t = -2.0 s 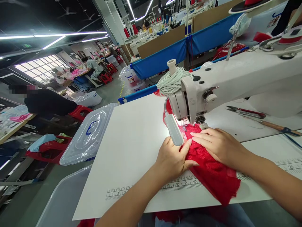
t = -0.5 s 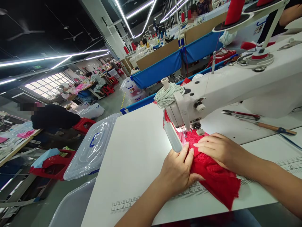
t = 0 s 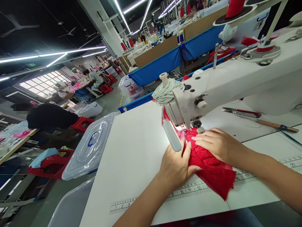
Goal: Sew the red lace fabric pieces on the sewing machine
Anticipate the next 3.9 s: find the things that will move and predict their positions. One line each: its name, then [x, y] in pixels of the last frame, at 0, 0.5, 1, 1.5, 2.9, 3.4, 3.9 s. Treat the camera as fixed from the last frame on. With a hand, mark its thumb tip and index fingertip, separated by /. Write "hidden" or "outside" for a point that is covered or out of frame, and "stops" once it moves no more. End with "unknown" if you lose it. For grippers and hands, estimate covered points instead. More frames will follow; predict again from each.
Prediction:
red lace fabric piece: [210, 166] [209, 165] [208, 162] [204, 159] [203, 142] [206, 139] [205, 149]
left hand: [205, 172]/[189, 143] [202, 166]/[189, 141] [200, 164]/[188, 140] [192, 169]/[188, 165] [195, 152]/[186, 150] [198, 150]/[185, 149] [188, 151]/[189, 155]
right hand: [208, 144]/[195, 145] [209, 142]/[194, 143] [211, 143]/[192, 141] [226, 164]/[204, 160] [210, 142]/[206, 141] [221, 134]/[212, 131] [212, 142]/[203, 146]

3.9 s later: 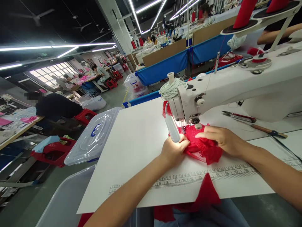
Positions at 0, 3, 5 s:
red lace fabric piece: [201, 145] [198, 152] hidden
chain of red fabric pieces: [201, 199] [201, 199] outside
left hand: [185, 146]/[186, 149] [199, 164]/[187, 139] outside

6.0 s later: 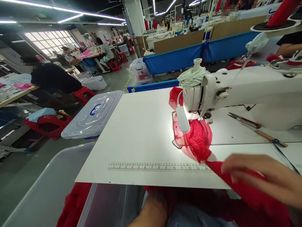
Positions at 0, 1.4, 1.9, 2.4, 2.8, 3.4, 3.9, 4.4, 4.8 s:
red lace fabric piece: [196, 139] [198, 127] [200, 124] [200, 125] [199, 139] [198, 142] stops

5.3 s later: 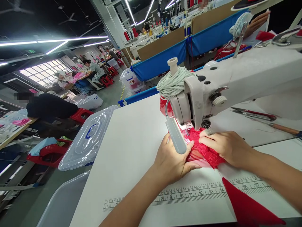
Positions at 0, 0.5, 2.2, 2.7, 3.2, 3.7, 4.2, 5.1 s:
red lace fabric piece: [202, 151] [204, 152] [201, 139] [200, 138] [199, 138] [198, 143] [201, 144] [201, 146]
left hand: [205, 169]/[192, 143] [207, 173]/[192, 152] unknown
right hand: [211, 142]/[209, 148] [206, 143]/[207, 151] [203, 138]/[213, 150] [205, 140]/[212, 150] [205, 140]/[211, 147] [202, 146]/[204, 148] [223, 144]/[216, 152] [225, 148]/[216, 153]

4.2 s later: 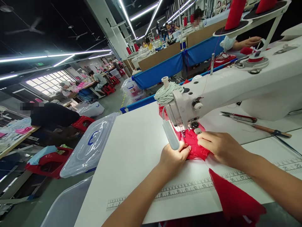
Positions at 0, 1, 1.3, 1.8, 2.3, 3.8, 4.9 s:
red lace fabric piece: [194, 144] [194, 146] [194, 145] [193, 145] [194, 146] [190, 140] [187, 137]
left hand: [185, 150]/[188, 151] [198, 169]/[189, 148] [197, 168]/[188, 146] [192, 160]/[187, 143] [201, 170]/[188, 148] [192, 154]/[188, 152] [181, 143]/[185, 152]
right hand: [213, 144]/[207, 150] [216, 147]/[207, 152] [216, 146]/[207, 151] [214, 144]/[208, 150] [210, 143]/[203, 150] [203, 148]/[195, 151] [196, 146]/[189, 147]

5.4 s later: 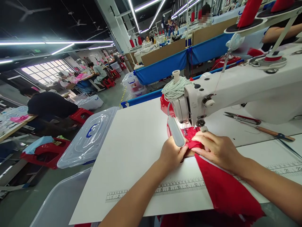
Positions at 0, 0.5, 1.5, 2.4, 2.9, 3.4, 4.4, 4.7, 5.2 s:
left hand: [186, 143]/[186, 150] [181, 138]/[187, 138] [185, 135]/[176, 143] unknown
right hand: [195, 144]/[194, 141] [197, 134]/[199, 143] [205, 133]/[202, 134] [203, 141]/[197, 141] [198, 145]/[193, 146] [205, 143]/[202, 148] [210, 144]/[198, 143] [209, 143]/[200, 145] [203, 141]/[201, 146]

